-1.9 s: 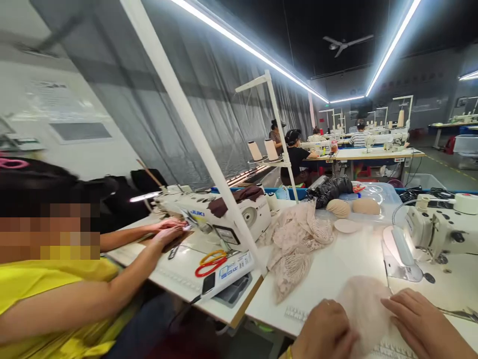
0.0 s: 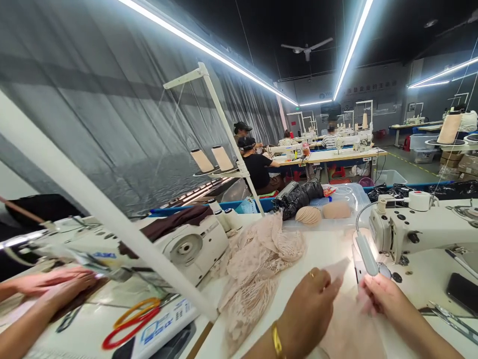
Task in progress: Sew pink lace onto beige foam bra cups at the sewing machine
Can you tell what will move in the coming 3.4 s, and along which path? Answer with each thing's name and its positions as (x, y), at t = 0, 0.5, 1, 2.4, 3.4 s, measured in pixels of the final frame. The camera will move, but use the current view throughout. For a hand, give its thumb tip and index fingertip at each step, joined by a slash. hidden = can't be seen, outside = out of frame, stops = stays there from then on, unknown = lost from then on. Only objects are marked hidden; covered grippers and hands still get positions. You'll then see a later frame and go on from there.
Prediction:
pink lace piece: (353, 327) (351, 338) (364, 309) (379, 301) (377, 294)
beige foam bra cup: (336, 272) (349, 314) (361, 292) (376, 288) (373, 288)
left hand: (323, 291)/(343, 280) outside/(364, 292) (367, 336)/(349, 317) (374, 293)/(373, 296) (374, 280)/(372, 279)
right hand: (364, 273)/(361, 292) (362, 324)/(359, 321) (375, 296)/(368, 304) (395, 298)/(375, 291) (396, 293)/(377, 286)

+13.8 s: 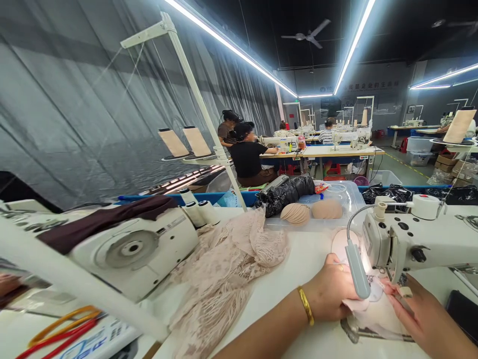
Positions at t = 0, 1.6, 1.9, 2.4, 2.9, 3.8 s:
pink lace piece: (373, 304) (340, 250) (341, 247) (341, 261) (341, 249) (345, 252)
beige foam bra cup: (347, 247) (342, 255) (343, 251) (344, 262) (345, 258) (345, 252)
lace-covered foam bra cup: hidden hidden hidden (327, 268) (330, 276) (299, 311)
left hand: (352, 304)/(352, 303) (364, 308)/(360, 303) (356, 283)/(355, 284) (346, 316)/(323, 305) (366, 299)/(371, 307) (347, 341)/(343, 339)
right hand: (391, 298)/(383, 295) (384, 304)/(370, 296) (383, 303)/(371, 288) (383, 303)/(371, 289) (384, 302)/(372, 289) (368, 323)/(351, 308)

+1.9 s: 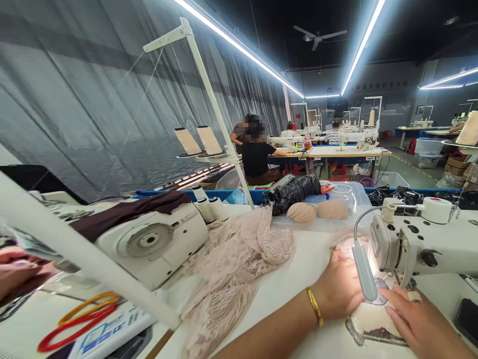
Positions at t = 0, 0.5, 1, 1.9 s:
pink lace piece: (347, 247) (347, 261) (347, 249) (351, 252)
beige foam bra cup: (348, 251) (350, 262) (350, 258) (351, 252)
lace-covered foam bra cup: hidden (332, 267) (335, 275) (304, 309)
left hand: (361, 284)/(360, 284) (351, 316)/(328, 304) (371, 301)/(376, 309) (351, 341)/(347, 339)
right hand: (389, 306)/(377, 290) (388, 306)/(377, 291) (390, 305)/(377, 291) (372, 325)/(356, 309)

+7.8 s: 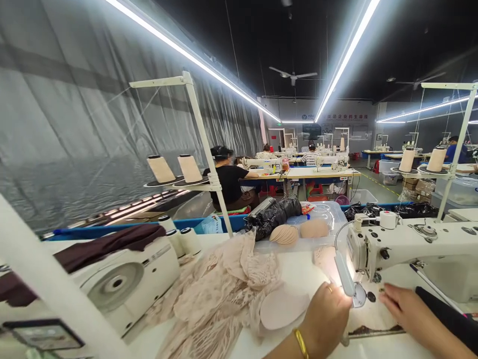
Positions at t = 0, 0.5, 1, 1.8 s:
metal scissors: hidden (427, 340) (422, 336) (377, 336)
left hand: (343, 307)/(346, 314) outside/(379, 347) (357, 334)/(357, 343) (359, 331)/(361, 334)

